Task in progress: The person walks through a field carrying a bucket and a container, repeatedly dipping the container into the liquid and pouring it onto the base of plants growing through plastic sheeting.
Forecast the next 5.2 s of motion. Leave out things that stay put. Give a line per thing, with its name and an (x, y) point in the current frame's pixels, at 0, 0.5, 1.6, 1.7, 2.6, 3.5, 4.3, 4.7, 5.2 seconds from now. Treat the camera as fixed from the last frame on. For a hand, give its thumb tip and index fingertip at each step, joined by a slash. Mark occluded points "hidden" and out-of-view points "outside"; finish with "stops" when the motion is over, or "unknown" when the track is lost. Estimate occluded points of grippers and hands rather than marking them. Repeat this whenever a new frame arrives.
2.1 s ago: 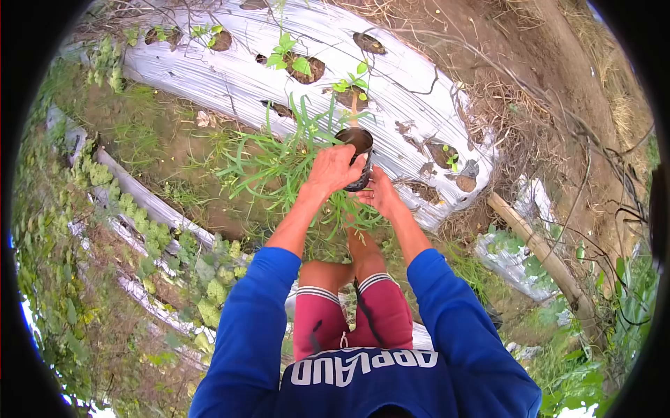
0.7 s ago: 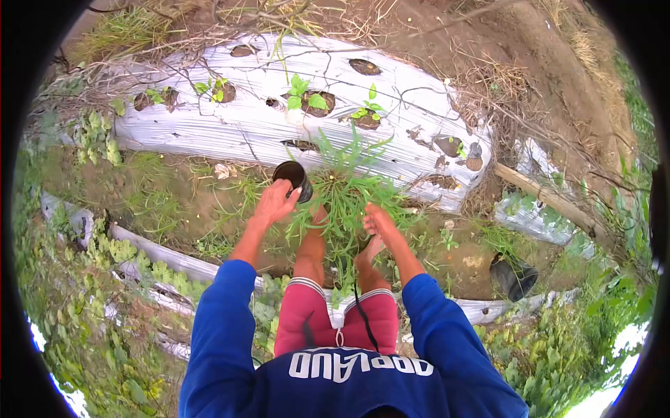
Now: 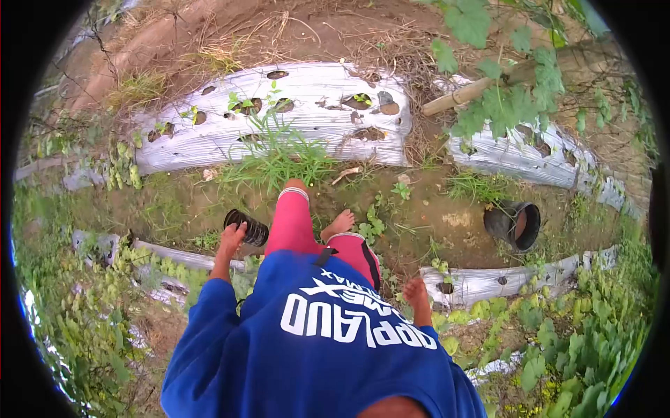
small black ribbed can: (246, 228) (341, 190) (477, 230) (480, 248) (473, 259) (444, 300) (275, 325) (235, 333) (169, 310)
black plastic bucket: (513, 225) (513, 225) (513, 225) (513, 225) (521, 224) (524, 202) (367, 169) (261, 185) (194, 195)
left hand: (245, 224)/(241, 234) (346, 183)/(336, 190) (483, 228)/(472, 232) (486, 245)/(474, 252) (476, 266)/(469, 261) (441, 301)/(441, 308) (273, 328)/(281, 331) (232, 337)/(243, 341) (167, 311)/(174, 316)
right hand: (419, 277)/(411, 280) (448, 277)/(439, 275) (542, 205)/(532, 206) (545, 200)/(533, 200) (555, 221)/(548, 218) (554, 202)/(551, 211) (391, 134)/(397, 148) (253, 151)/(258, 162) (176, 176)/(180, 186)

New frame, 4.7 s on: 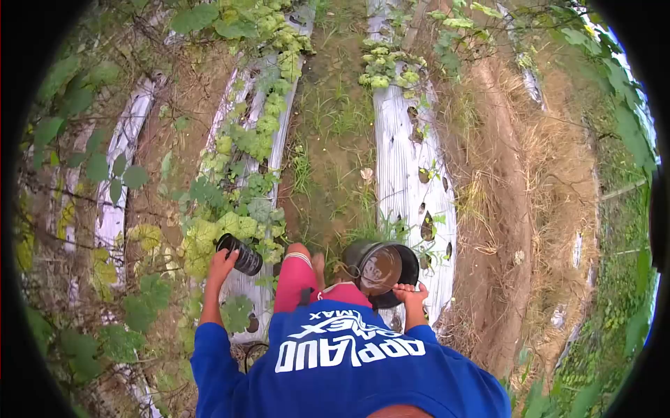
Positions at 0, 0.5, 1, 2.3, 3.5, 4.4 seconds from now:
small black ribbed can: (240, 255) (247, 133) (292, 41) outside (341, 37) (350, 20)
black plastic bucket: (382, 273) (375, 193) (375, 128) (348, 25) (344, 35) (344, 35)
left hand: (235, 253)/(228, 261) (247, 130)/(238, 138) (292, 38)/(284, 44) outside/(331, 1) (338, 31)/(336, 36) (349, 19)/(345, 21)
right hand: (421, 285)/(415, 293) (408, 194)/(399, 199) (396, 122)/(390, 122) (350, 8)/(351, 10) (364, 17)/(362, 22) (357, 40)/(357, 46)

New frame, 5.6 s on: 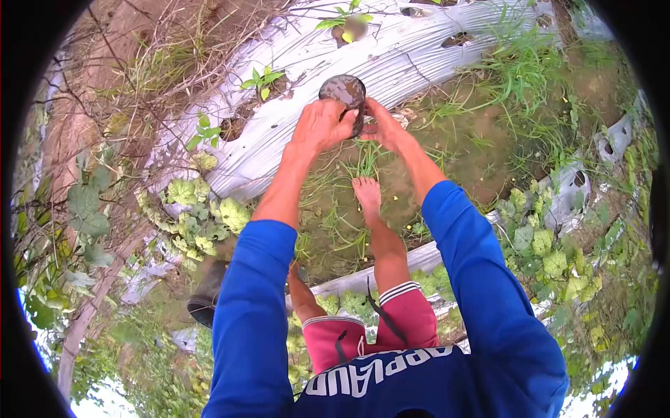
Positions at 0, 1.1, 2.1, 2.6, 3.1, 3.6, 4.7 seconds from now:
small black ribbed can: (343, 101) (294, 125) (252, 163) (245, 184) (210, 221) (189, 241) (193, 329)
left hand: (353, 114)/(340, 116) (300, 129)/(294, 135) (250, 170)/(250, 173) (227, 167)/(230, 167) (209, 234)/(208, 236) (172, 234)/(177, 233) (198, 333)/(199, 334)
right hand: (367, 97)/(354, 103) (317, 110)/(309, 122) (267, 147)/(269, 155) (248, 163)/(257, 173) (220, 205)/(229, 206) (186, 229)/(198, 230) (191, 300)/(202, 299)

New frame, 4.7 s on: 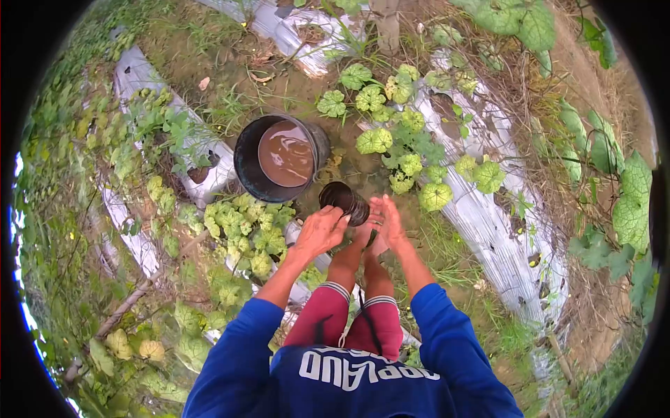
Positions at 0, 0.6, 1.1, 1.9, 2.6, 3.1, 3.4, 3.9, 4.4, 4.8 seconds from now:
small black ribbed can: (343, 204) (232, 223) (272, 160) (287, 159) (234, 153) (207, 124) (202, 83) (263, 14) (273, 10) (257, 6)
left hand: (345, 219)/(340, 218) (231, 232)/(229, 237) (269, 153)/(272, 165) (286, 153)/(285, 159) (235, 167)/(233, 166) (184, 134)/(184, 131) (181, 93)/(184, 89) (246, 13)/(245, 16) outside/(275, 1) (239, 5)/(242, 4)
right hand: (389, 193)/(373, 196) (313, 209)/(313, 214) (302, 163)/(318, 176) (296, 171)/(311, 178) (261, 171)/(271, 170) (226, 125)/(224, 132) (219, 87)/(213, 91) (276, 24)/(271, 31) (288, 13)/(277, 24) (271, 15)/(266, 16)

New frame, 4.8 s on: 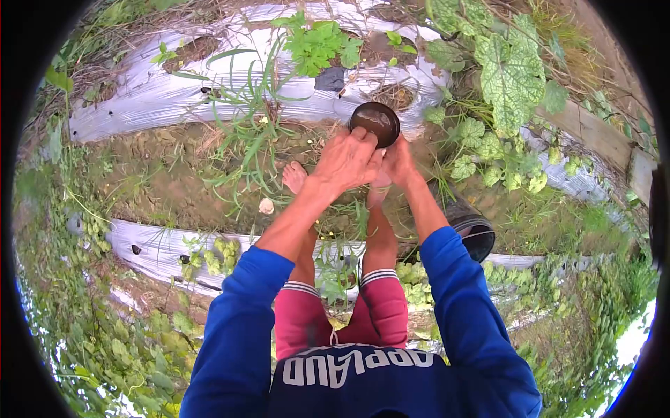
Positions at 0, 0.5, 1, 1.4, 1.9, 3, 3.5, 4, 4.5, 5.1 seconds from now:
small black ribbed can: (374, 126) (311, 120) (278, 129) (186, 141) (163, 106) (117, 128) (87, 142) (80, 138) (67, 149) (69, 137)
left hand: (376, 154)/(368, 145) (319, 115)/(309, 116) (266, 154)/(262, 150) (179, 160)/(181, 161) (152, 98)/(157, 102) (101, 144)/(104, 145) (82, 129)/(88, 129) (72, 149)/(75, 148) (63, 141)/(68, 141) (63, 135)/(66, 134)
right hand: (394, 126)/(373, 125) (332, 116)/(317, 133) (308, 123)/(292, 127) (207, 132)/(212, 145) (176, 96)/(180, 114) (133, 119)/(135, 126) (99, 129)/(104, 139) (86, 134)/(93, 139) (80, 136)/(88, 142) (70, 128)/(80, 132)

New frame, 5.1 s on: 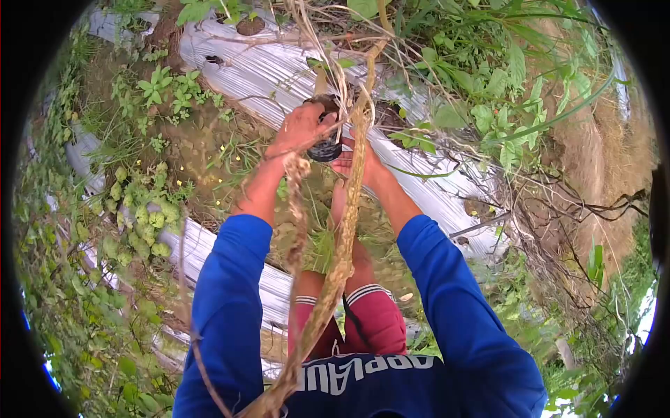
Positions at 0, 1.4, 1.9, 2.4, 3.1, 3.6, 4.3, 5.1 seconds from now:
small black ribbed can: (323, 131) (267, 347) (370, 367) (448, 354) (503, 349) (477, 383) (443, 394) (380, 381)
black plastic bucket: hidden (476, 331) (476, 331) (476, 331) (476, 331) (476, 331) (481, 332) (490, 327)
left hand: (329, 120)/(321, 116) (265, 351)/(264, 348) (375, 373)/(366, 363) (450, 359)/(447, 349) (507, 351)/(501, 350) (482, 387)/(475, 386) (443, 399)/(437, 395) (376, 382)/(378, 382)
right hand: (352, 130)/(337, 141) (388, 377)/(381, 374) (401, 386)/(395, 381) (437, 382)/(433, 378) (483, 362)/(479, 358) (504, 339)/(498, 337) (499, 355)/(494, 359) (505, 357)/(500, 362)

